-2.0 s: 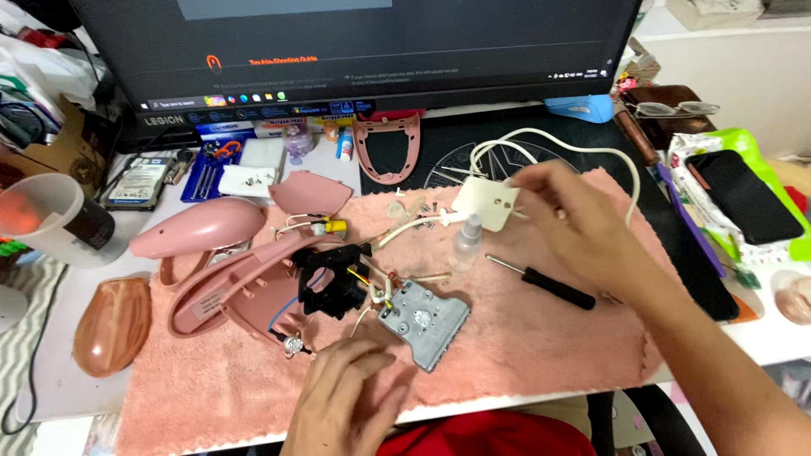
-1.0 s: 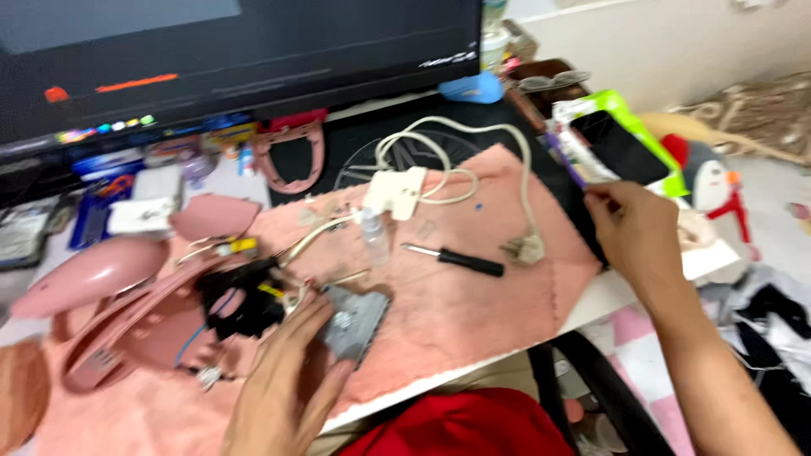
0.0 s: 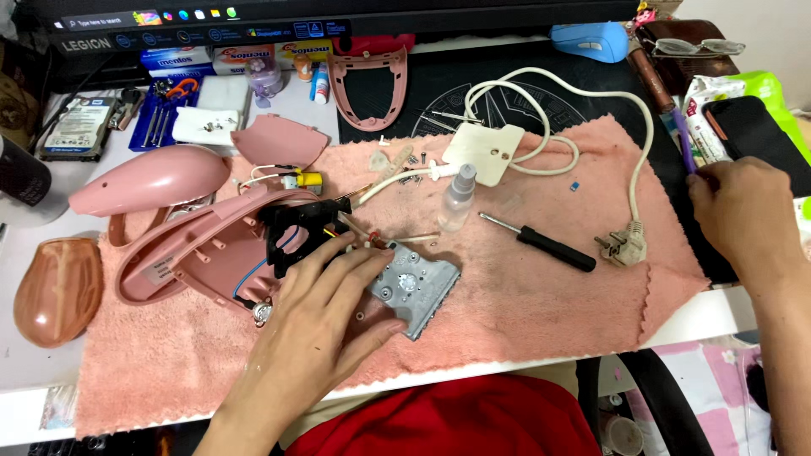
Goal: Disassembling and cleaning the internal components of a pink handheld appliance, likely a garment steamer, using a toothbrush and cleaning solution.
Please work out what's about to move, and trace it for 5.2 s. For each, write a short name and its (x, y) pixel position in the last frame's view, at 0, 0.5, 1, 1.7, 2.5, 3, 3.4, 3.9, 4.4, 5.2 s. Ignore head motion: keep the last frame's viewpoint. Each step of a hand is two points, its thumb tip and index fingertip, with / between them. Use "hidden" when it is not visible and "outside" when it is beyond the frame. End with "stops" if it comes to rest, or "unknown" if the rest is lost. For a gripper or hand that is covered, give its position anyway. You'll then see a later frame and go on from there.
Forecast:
purple toothbrush: (687, 149) (588, 204) (578, 189) (578, 189) (578, 189) (578, 189) (578, 189) (578, 189) (578, 189) (445, 275)
small clear spray bottle: (457, 199) (457, 199) (460, 187) (435, 286) (483, 270) (496, 313) (524, 317) (607, 155) (569, 191) (569, 191)
left hand: (403, 327)/(387, 256) (366, 269)/(360, 231) (336, 279)/(341, 260) (401, 399)/(391, 411) (373, 385)/(372, 391) (373, 353)/(356, 348) (369, 336)/(352, 330) (382, 323)/(365, 326) (389, 328)/(356, 320) (405, 345)/(348, 291)
right hand: (692, 179)/(699, 177) (608, 209)/(606, 188) (459, 202)/(463, 179) (417, 305)/(389, 271) (455, 282)/(442, 252) (475, 334)/(449, 288) (500, 333)/(488, 293) (586, 140)/(601, 127) (618, 161)/(608, 159) (486, 294)/(481, 282)

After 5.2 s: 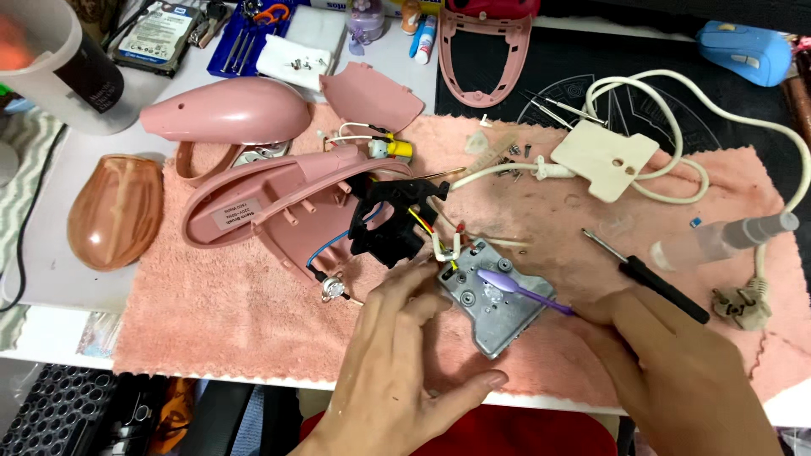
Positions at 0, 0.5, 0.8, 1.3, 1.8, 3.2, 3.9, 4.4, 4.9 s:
purple toothbrush: (542, 299) (512, 274) (527, 265) (523, 278) (522, 319) (540, 321) (549, 303) (545, 281) (529, 303)
right hand: (587, 332)/(581, 316) (532, 298)/(560, 320) (546, 281)/(567, 301) (564, 302)/(562, 307) (568, 349)/(563, 342) (586, 347)/(570, 329) (600, 319)/(600, 330) (586, 300)/(601, 325) (545, 337)/(549, 323)

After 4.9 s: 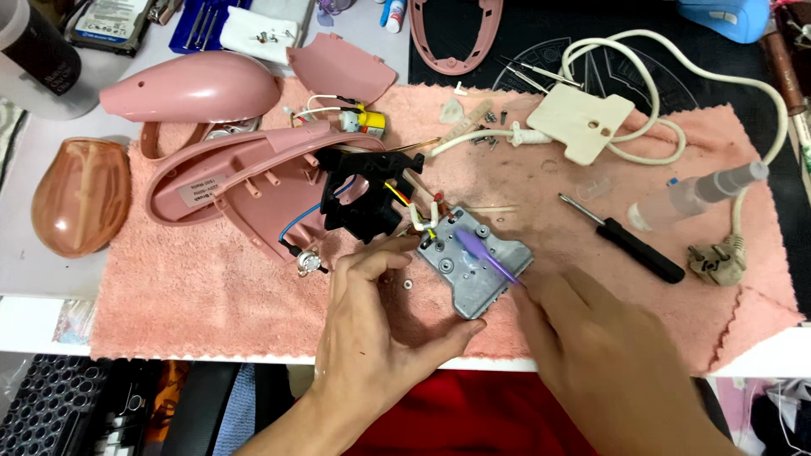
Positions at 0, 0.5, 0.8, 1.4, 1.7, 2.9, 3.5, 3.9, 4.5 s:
purple toothbrush: (501, 267) (483, 261) (533, 302) (513, 272) (527, 283) (558, 268) (539, 298) (515, 258) (514, 273)
right hand: (517, 300)/(522, 286) (502, 290)/(527, 307) (562, 331)/(581, 351) (537, 296)/(557, 322) (563, 310)/(584, 332) (597, 296)/(607, 317) (594, 338)/(593, 346) (539, 279)/(540, 273) (540, 300)/(552, 309)

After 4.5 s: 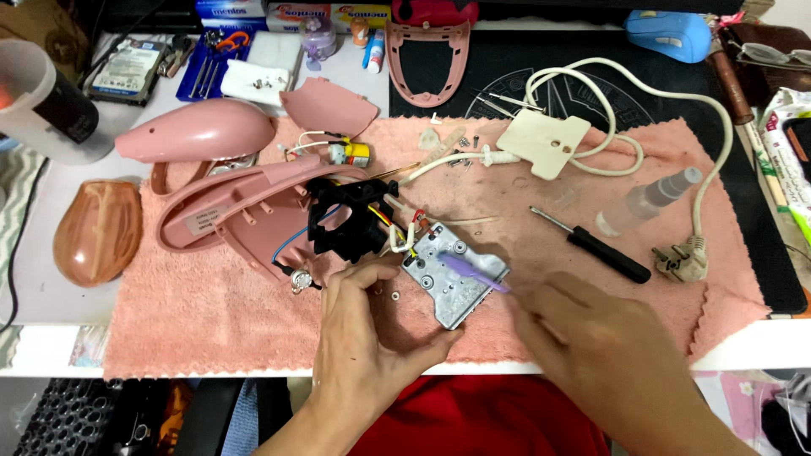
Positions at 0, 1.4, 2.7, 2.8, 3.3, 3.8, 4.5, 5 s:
purple toothbrush: (492, 281) (549, 286) (651, 309) (649, 307) (580, 278) (532, 304) stops
small clear spray bottle: (645, 203) (645, 203) (645, 203) (645, 203) (645, 203) (645, 203) (503, 303) (435, 348)
metal heating plate with red gasket: (454, 274) (453, 275) (461, 273) (434, 260) (331, 294) (335, 293) (330, 298) (315, 307)
left hand: (454, 334)/(392, 269) (452, 336)/(394, 276) (412, 327)/(485, 238) (408, 325)/(465, 200) (374, 346)/(274, 282) (373, 333)/(275, 278) (364, 349)/(277, 299) (263, 361)/(269, 311)
right hand: (515, 305)/(528, 313) (568, 318)/(583, 339) (621, 330)/(621, 319) (618, 330)/(617, 320) (568, 297)/(571, 280) (618, 254)/(722, 222) (492, 312)/(503, 249) (385, 361)/(382, 295)

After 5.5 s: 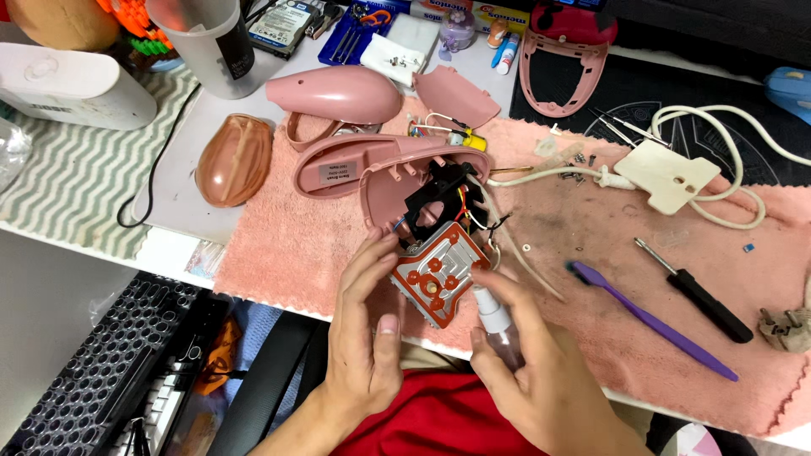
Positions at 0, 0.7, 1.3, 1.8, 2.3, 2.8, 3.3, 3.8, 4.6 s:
purple toothbrush: (653, 320) (653, 320) (653, 320) (653, 320) (541, 309) (495, 282) (465, 270) (465, 303) (528, 275)
small clear spray bottle: (503, 337) (549, 305) outside (765, 232) stops
left hand: (384, 317)/(396, 261) (385, 316)/(394, 258) (463, 319)/(405, 253) (463, 326)/(404, 246) (457, 325)/(398, 250) (455, 324)/(394, 247) stops
right hand: (480, 350)/(469, 283) (515, 308)/(519, 248) outside (702, 298)/(715, 276) (547, 336)/(546, 314) (518, 310)/(518, 316) (487, 299)/(500, 309) (495, 316)/(524, 335) (544, 295)/(553, 307)

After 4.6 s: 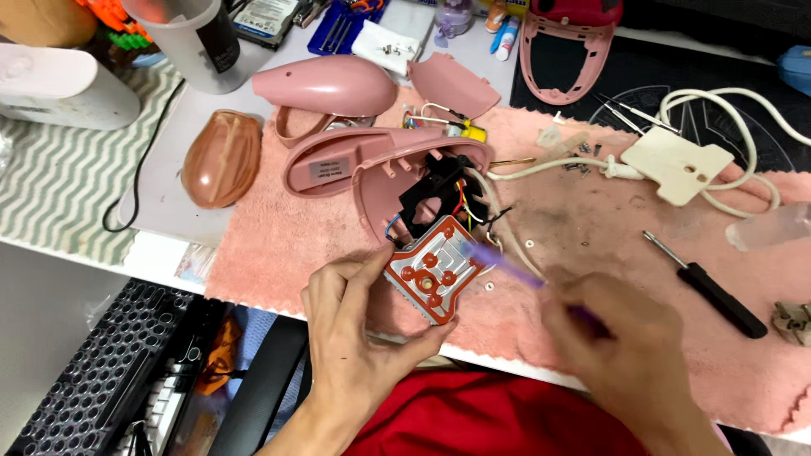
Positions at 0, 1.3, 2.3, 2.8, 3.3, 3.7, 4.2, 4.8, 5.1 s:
purple toothbrush: (530, 280) (551, 311) (512, 287) (471, 237) (487, 254) (485, 245) (545, 299) (568, 303) (519, 309)
metal heating plate with red gasket: (436, 269) (443, 268) (438, 254) (434, 263) (429, 261) (458, 268) (463, 264) (466, 264) (474, 277)
left hand: (451, 324)/(387, 248) (476, 325)/(389, 236) (480, 277)/(416, 212) (470, 276)/(409, 222) (460, 269)/(404, 217) (486, 273)/(446, 227) (487, 274)/(451, 224) (506, 294)/(492, 244) (495, 307)/(431, 266)
right hand: (547, 296)/(557, 309) (570, 340)/(566, 334) (550, 316)/(548, 306) (506, 263)/(499, 255) (522, 284)/(522, 291) (509, 291)/(503, 259) (581, 342)/(577, 303) (606, 331)/(603, 323) (566, 343)/(554, 341)

